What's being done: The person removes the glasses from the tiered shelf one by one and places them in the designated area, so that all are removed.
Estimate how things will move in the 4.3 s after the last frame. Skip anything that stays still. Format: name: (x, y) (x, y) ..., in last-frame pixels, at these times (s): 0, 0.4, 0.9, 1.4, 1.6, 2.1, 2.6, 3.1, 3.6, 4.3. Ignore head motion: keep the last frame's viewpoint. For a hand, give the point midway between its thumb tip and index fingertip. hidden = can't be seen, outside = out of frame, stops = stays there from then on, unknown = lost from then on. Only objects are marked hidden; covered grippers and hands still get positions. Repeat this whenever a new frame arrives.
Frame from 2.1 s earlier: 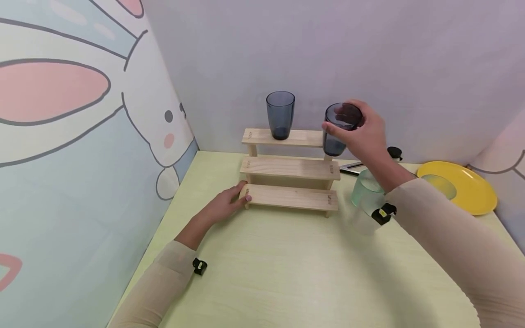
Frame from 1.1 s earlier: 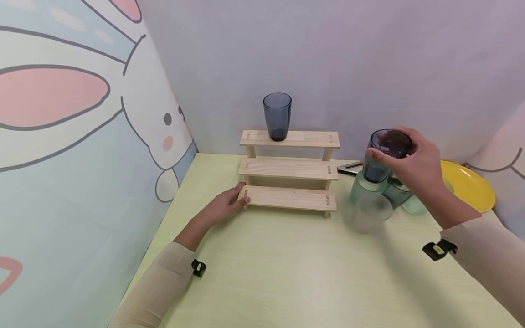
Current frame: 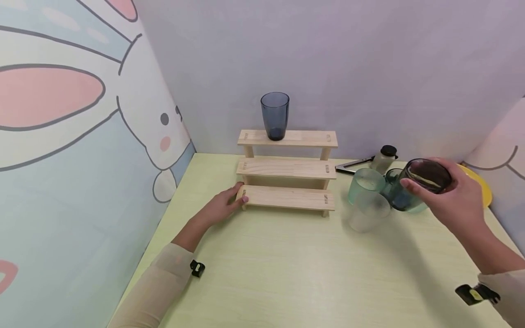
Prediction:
dark blue glass: (418, 184) (420, 196) (417, 208) (411, 216) (408, 216) (403, 215) (401, 214) (395, 215) stops
right hand: (420, 176) (419, 189) (412, 203) (411, 206) (411, 207) (412, 205) (409, 205) (408, 198) (395, 165) (344, 128)

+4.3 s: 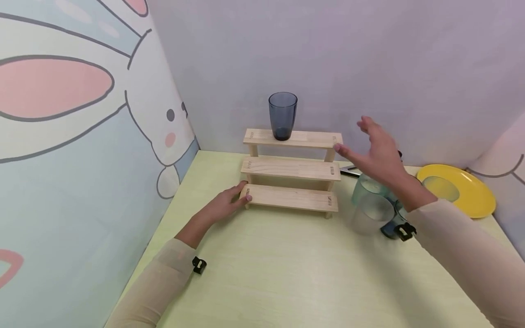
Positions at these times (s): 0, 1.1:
right hand: (352, 130) (287, 105)

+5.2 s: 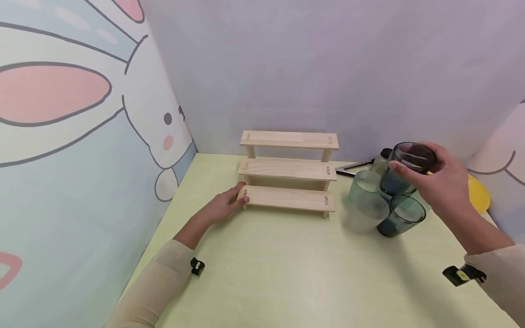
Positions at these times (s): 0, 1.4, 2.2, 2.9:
dark blue glass: (406, 169) (458, 192) (444, 213) (439, 220)
right hand: (408, 158) (459, 181) (446, 203) (445, 210)

